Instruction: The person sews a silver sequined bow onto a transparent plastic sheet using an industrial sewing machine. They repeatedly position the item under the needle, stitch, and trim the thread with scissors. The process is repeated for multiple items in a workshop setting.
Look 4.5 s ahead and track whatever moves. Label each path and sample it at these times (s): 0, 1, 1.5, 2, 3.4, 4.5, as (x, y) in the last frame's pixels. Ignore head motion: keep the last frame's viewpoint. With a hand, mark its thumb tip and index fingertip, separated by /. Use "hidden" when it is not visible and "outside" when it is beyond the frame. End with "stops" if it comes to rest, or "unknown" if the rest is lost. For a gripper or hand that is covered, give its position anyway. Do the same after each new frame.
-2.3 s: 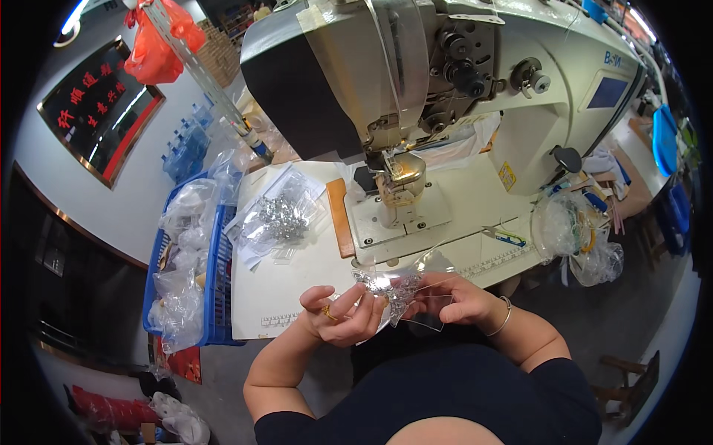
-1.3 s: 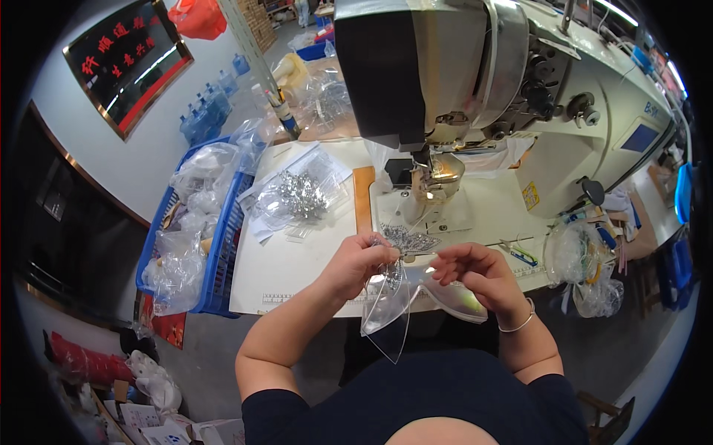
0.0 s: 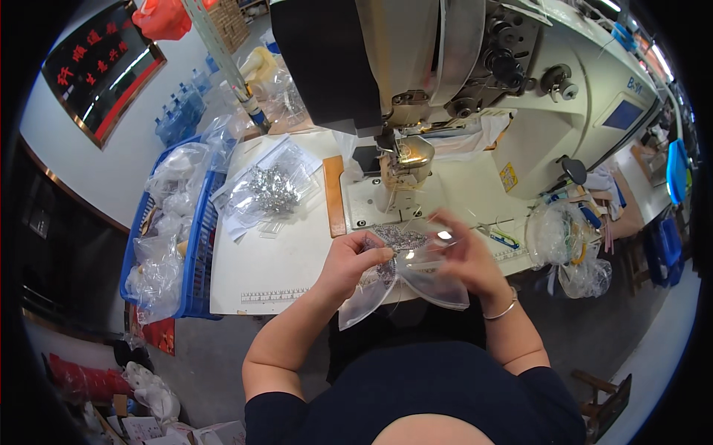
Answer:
silver sequined bow on clear plastic piece: (392, 244) (395, 245) (395, 243) (400, 248) (394, 244) (392, 220)
left hand: (387, 253)/(384, 250) (389, 258)/(386, 245) (395, 251)/(393, 236) (396, 249)/(402, 228) (399, 248)/(396, 226) (388, 240)/(404, 202)
right hand: (443, 263)/(442, 211) (411, 247)/(420, 246) (414, 248)/(421, 244) (416, 248)/(423, 244) (415, 249)/(418, 242) (411, 213)/(416, 216)

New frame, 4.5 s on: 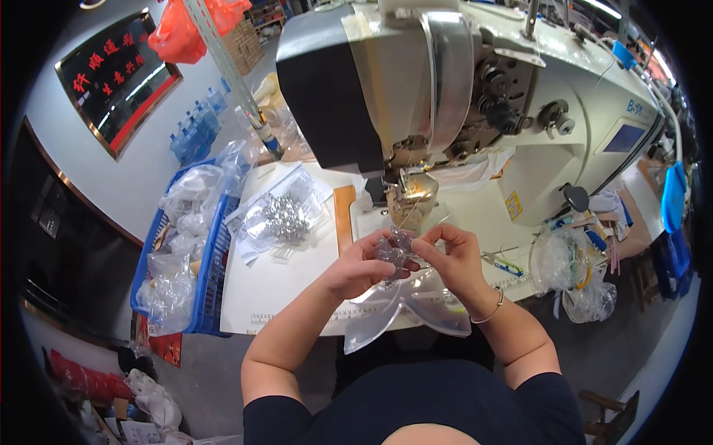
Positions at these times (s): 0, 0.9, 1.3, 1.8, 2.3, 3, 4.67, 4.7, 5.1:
silver sequined bow on clear plastic piece: (398, 251) (404, 260) (402, 264) (401, 266) (403, 266) (400, 272) (408, 266) (408, 266) (399, 243)
left hand: (392, 271)/(410, 234) (406, 266)/(406, 250) (399, 271)/(404, 255) (396, 271)/(401, 257) (399, 274)/(399, 254) (398, 280)/(397, 268) (407, 272)/(403, 260) (407, 271)/(404, 260) (401, 242)/(399, 230)
right hand: (416, 245)/(420, 247) (425, 255)/(434, 257) (421, 258)/(428, 261) (418, 264)/(419, 260) (416, 269)/(416, 265) (412, 275)/(414, 270) (418, 268)/(416, 268) (418, 268)/(416, 267) (415, 240)/(412, 241)

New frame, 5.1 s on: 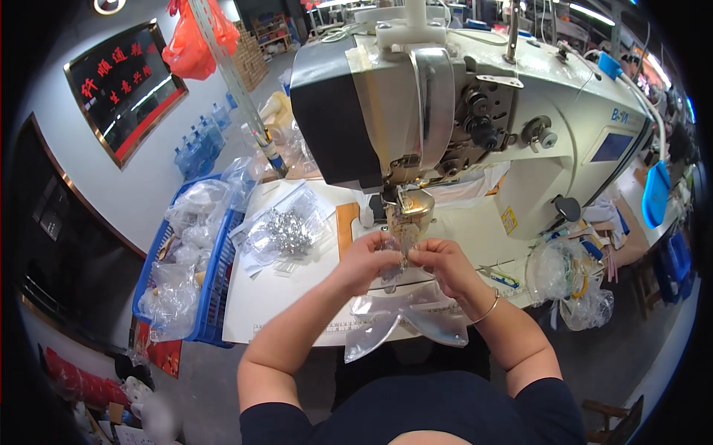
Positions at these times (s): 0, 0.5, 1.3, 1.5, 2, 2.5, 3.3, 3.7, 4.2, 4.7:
silver sequined bow on clear plastic piece: (398, 257) (398, 232) (396, 216) (393, 216) (394, 215) (393, 212) (394, 280) (389, 289) (389, 296) (386, 306)
yellow-green thread snips: (500, 277) hidden hidden hidden hidden hidden (495, 276) (476, 279) (416, 298) (464, 314)
left hand: (400, 256)/(398, 245) (397, 218)/(398, 218) (387, 204)/(393, 187) (380, 205)/(384, 187) (384, 200)/(389, 178) (385, 198)/(390, 175) (386, 289)/(377, 270) (385, 300)/(375, 283) (382, 305)/(374, 287) (375, 325)/(390, 329)
right hand: (413, 253)/(410, 255) (420, 222)/(419, 227) (414, 200)/(431, 216) (414, 199)/(432, 215) (416, 199)/(436, 216) (416, 197)/(422, 191) (495, 280)/(498, 269) (471, 282)/(465, 265) (414, 305)/(423, 291) (450, 326)/(464, 305)

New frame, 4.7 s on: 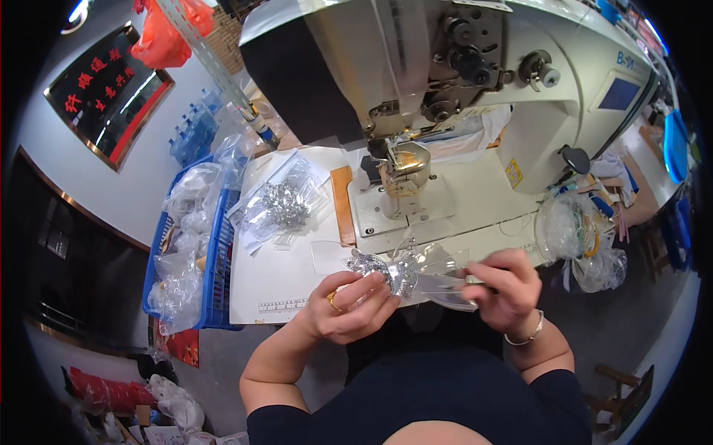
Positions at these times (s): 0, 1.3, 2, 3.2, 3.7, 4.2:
silver sequined bow on clear plastic piece: (387, 273) (408, 294) (407, 295) (400, 279) (401, 265) (378, 255)
yellow-green thread snips: (470, 279) (413, 290) (422, 286) (442, 255) (502, 227) (502, 227)
left hand: (377, 294)/(393, 298) (386, 307)/(388, 309) (387, 303)/(383, 306) (377, 277)/(378, 279) (387, 283)/(384, 288) (370, 262)/(367, 235)
right hand: (457, 292)/(471, 268) (435, 292)/(430, 278) (434, 295)/(431, 282) (442, 261)/(442, 249) (417, 275)/(411, 262) (403, 263)/(403, 232)

